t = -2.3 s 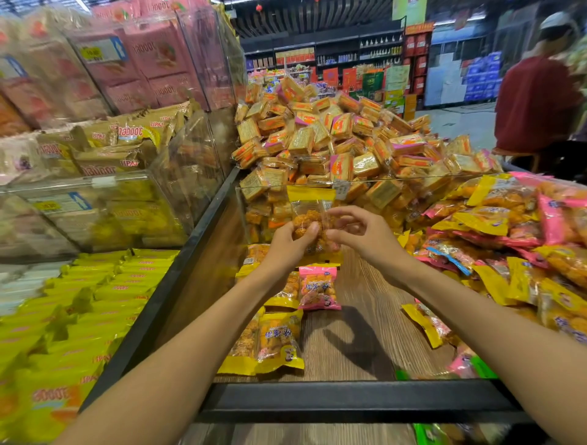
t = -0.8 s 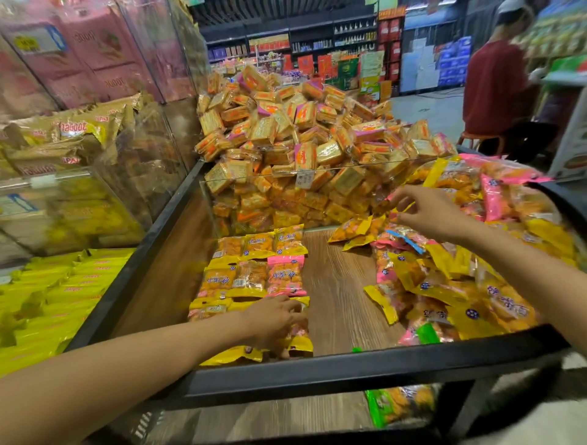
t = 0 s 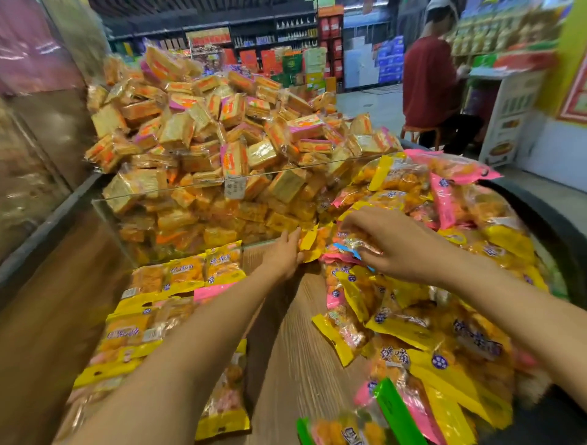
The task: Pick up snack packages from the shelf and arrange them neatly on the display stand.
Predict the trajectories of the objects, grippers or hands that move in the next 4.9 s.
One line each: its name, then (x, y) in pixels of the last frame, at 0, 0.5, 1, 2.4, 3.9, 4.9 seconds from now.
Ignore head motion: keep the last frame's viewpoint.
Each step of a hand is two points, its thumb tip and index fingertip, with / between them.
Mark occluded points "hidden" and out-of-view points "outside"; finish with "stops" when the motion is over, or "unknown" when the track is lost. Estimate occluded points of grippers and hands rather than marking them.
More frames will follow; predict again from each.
yellow snack packet: (314, 241) (288, 253) (216, 293) (198, 248) (170, 289) (140, 278)
left hand: (303, 251)/(297, 225) (276, 227)/(284, 243) (193, 254)/(220, 269) (188, 298)/(181, 252) (160, 289)/(145, 232) (143, 298)/(173, 275)
right hand: (352, 245)/(338, 223) (353, 249)/(341, 225) (217, 223)/(215, 243) (204, 286)/(213, 241) (205, 292)/(207, 267) (261, 278)/(248, 262)

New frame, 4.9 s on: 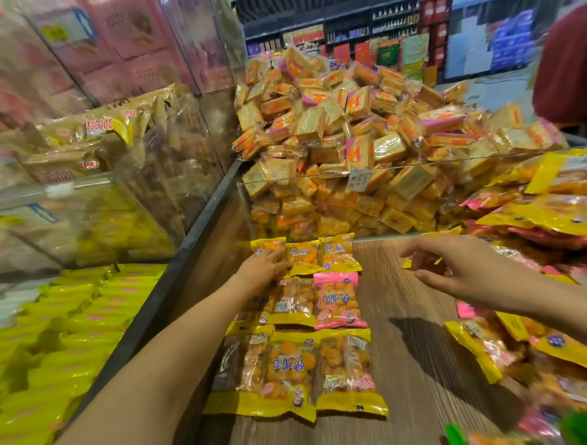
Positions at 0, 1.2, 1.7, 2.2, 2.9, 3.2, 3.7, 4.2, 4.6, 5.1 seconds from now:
yellow snack packet: (559, 174) (559, 174) (585, 160) (491, 151) (384, 263) (389, 262) (387, 249) (371, 216) (368, 203) (338, 200)
left hand: (268, 273)/(292, 256) (569, 172)/(524, 185) (574, 163)/(563, 167) (458, 140)/(456, 142) (361, 229)/(365, 230) (368, 221)/(369, 236) (360, 208)/(368, 226) (367, 256)/(342, 228) (366, 224)/(334, 200) (355, 197)/(349, 208)
right hand: (409, 272)/(395, 254) outside/(575, 253) outside outside (379, 212)/(383, 216) (394, 206)/(401, 222) (399, 202)/(388, 214) (367, 259)/(364, 218) (384, 254)/(375, 210) (349, 254)/(345, 214)

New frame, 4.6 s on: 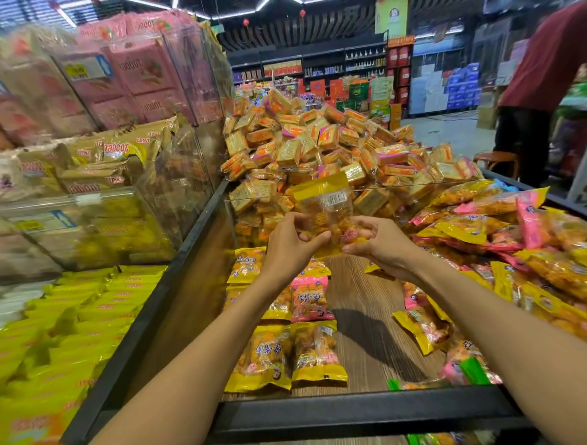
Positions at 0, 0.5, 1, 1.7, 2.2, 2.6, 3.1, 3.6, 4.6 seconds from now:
yellow snack packet: (328, 213) (307, 209) (329, 228) (281, 249) (287, 254) (282, 253) (301, 251) (329, 247) hidden
pink snack packet: (500, 202) (500, 202) (500, 202) (500, 202) (500, 202) (500, 202) (500, 202) (479, 208) (442, 172)
left hand: (329, 230)/(306, 213) (321, 210)/(318, 219) (337, 229)/(320, 223) (285, 254)/(264, 246) (290, 272)/(301, 257) (274, 274)/(294, 253) (423, 174)/(409, 177) (483, 196)/(457, 202) (461, 158)/(440, 146)
right hand: (343, 253)/(337, 220) (317, 251)/(314, 222) (336, 222)/(336, 223) (396, 242)/(391, 230) (391, 241)/(383, 230) (396, 247)/(388, 238) (464, 248)/(454, 239) (532, 259)/(520, 232) (547, 259)/(532, 237)

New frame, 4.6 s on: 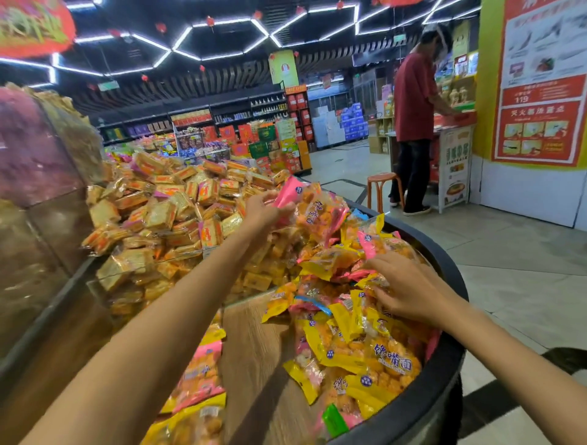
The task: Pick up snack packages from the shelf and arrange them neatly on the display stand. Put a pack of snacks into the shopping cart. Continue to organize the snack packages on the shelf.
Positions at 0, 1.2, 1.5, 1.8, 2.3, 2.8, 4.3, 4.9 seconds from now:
pink snack packet: (312, 209) (209, 339) (176, 345) hidden hidden outside hidden hidden
left hand: (294, 207)/(281, 196) (156, 314)/(162, 312) (152, 377)/(134, 335) unknown
right hand: (373, 285)/(362, 267) (196, 296)/(197, 298) (164, 305)/(166, 304) outside outside outside (309, 282)/(314, 273) (388, 264)/(384, 258)

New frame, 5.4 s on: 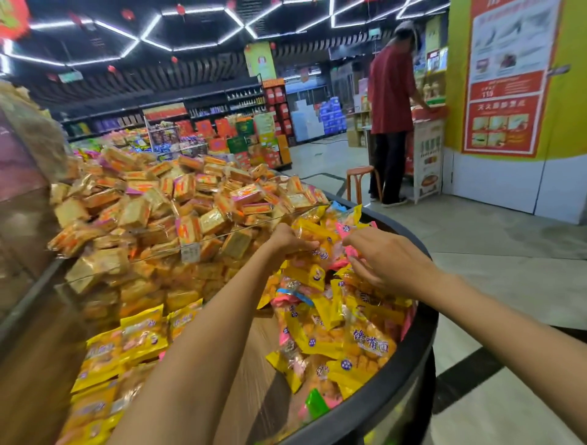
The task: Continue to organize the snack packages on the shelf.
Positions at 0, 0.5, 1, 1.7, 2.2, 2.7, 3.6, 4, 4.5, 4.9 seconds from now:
yellow snack packet: (310, 254) (178, 319) (188, 307) (190, 314) (157, 307) (167, 287) (157, 292) (179, 286) (139, 304) (184, 319)
left hand: (322, 246)/(305, 242) (189, 307)/(185, 305) (190, 297)/(185, 293) (162, 279)/(168, 298) (126, 274)/(137, 291) (174, 332)/(174, 305) (163, 281)/(168, 290) (179, 287)/(180, 284) (140, 301)/(121, 300) (185, 315)/(170, 322)
right hand: (349, 260)/(346, 247) (216, 302)/(220, 291) (186, 269)/(195, 279) (195, 266)/(187, 279) (187, 339)/(172, 319) (186, 324)/(180, 292) (177, 297)/(167, 273) (179, 286)/(183, 286) (220, 298)/(217, 290) (224, 291)/(224, 282)

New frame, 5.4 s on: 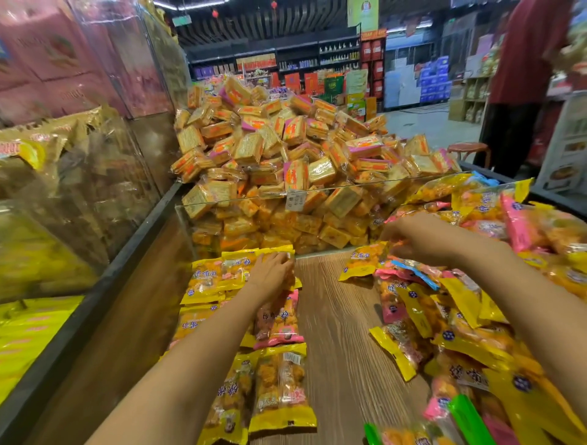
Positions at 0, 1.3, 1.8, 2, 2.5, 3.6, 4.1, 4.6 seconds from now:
yellow snack packet: (277, 261) (290, 283) hidden hidden hidden hidden hidden hidden
yellow snack packet: (363, 261) (332, 227) (337, 267) (329, 279) (309, 283) (315, 224) (289, 240) (298, 263)
left hand: (285, 275)/(293, 257) (331, 238)/(314, 223) (332, 263)/(309, 250) (291, 227)/(302, 239) (275, 227)/(279, 258) (304, 242)/(292, 220) (291, 231)/(285, 227) (297, 264)/(273, 242)
right hand: (388, 250)/(379, 236) (358, 227)/(362, 219) (336, 217)/(327, 231) (321, 229)/(316, 246) (309, 251)/(299, 264) (317, 253)/(316, 222) (308, 238)/(309, 215) (308, 248)/(311, 239)

